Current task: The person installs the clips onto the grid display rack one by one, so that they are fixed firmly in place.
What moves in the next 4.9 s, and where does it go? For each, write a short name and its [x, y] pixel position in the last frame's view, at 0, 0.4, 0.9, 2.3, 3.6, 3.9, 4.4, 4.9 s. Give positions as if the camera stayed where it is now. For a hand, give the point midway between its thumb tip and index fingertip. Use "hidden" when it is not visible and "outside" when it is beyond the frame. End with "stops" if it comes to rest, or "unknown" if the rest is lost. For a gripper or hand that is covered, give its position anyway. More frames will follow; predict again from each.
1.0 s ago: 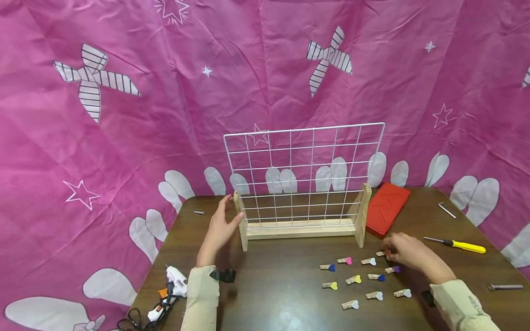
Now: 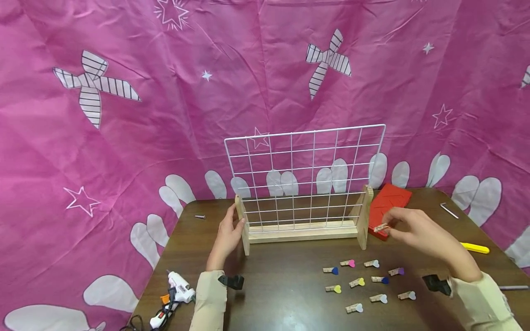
orange heart wooden clip: [381, 227] [344, 195] [287, 148] [229, 137] stops
right hand: [384, 230] [347, 193] [290, 147] [225, 130] [339, 226] [358, 249] [375, 267] [374, 267]

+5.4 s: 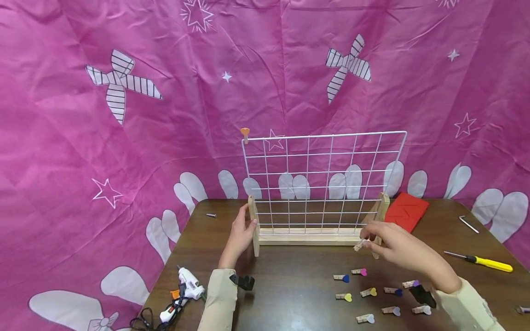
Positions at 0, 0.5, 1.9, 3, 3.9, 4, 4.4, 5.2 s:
white heart wooden clip: [362, 244] [326, 200] [260, 136] stops
pink heart wooden clip: [359, 271] [359, 271] [359, 271] [359, 271] [359, 271] [359, 271] [360, 271] [353, 249]
right hand: [360, 244] [330, 196] [261, 129] [329, 199] [362, 272] [363, 274] [363, 275] [357, 251]

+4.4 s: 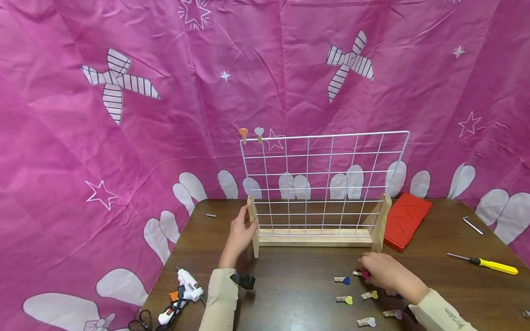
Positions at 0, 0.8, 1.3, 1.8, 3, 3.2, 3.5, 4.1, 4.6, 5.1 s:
pink heart wooden clip: [361, 273] [353, 252] [335, 213] [297, 148] [274, 134] stops
right hand: [364, 278] [358, 254] [332, 212] [295, 144] [283, 137] [295, 151] [315, 184] [333, 249] [345, 279] [342, 278]

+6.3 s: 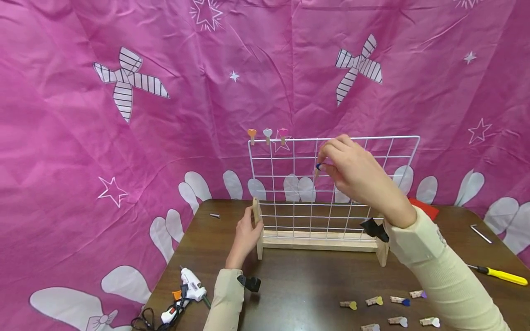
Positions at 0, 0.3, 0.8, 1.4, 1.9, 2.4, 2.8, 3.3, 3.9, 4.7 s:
dark blue heart wooden clip: [317, 170] [306, 141] [298, 136] stops
purple heart wooden clip: [418, 294] [418, 294] [418, 294] [418, 294] [418, 294] [418, 294] [418, 294] [421, 292] [420, 288] [373, 198]
right hand: [320, 165] [308, 135] [299, 131] [320, 148] [342, 194] [389, 238] [418, 278] [424, 298] [419, 287] [375, 195]

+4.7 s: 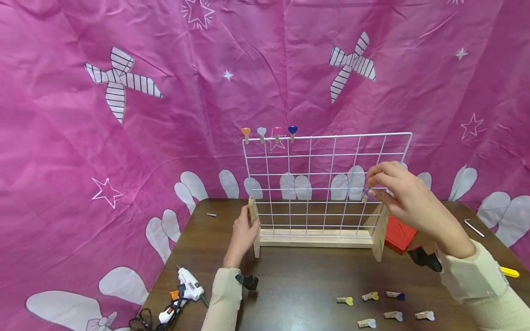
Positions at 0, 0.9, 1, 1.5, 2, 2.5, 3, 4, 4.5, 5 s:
purple heart wooden clip: [365, 195] [313, 130] stops
yellow heart wooden clip: [370, 296] [370, 296] [370, 296] [370, 296] [370, 296] [370, 296] [370, 296] [370, 297] [368, 272] [365, 191]
right hand: [368, 192] [315, 126] [314, 127] [313, 130] [332, 138] [349, 204] [361, 270] [376, 300] [368, 271] [366, 188]

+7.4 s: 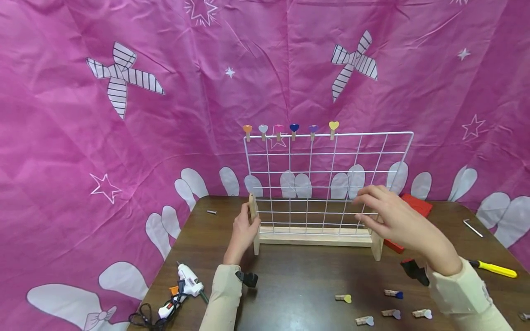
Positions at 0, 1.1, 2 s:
right hand: [353, 213] [349, 304] [344, 300]

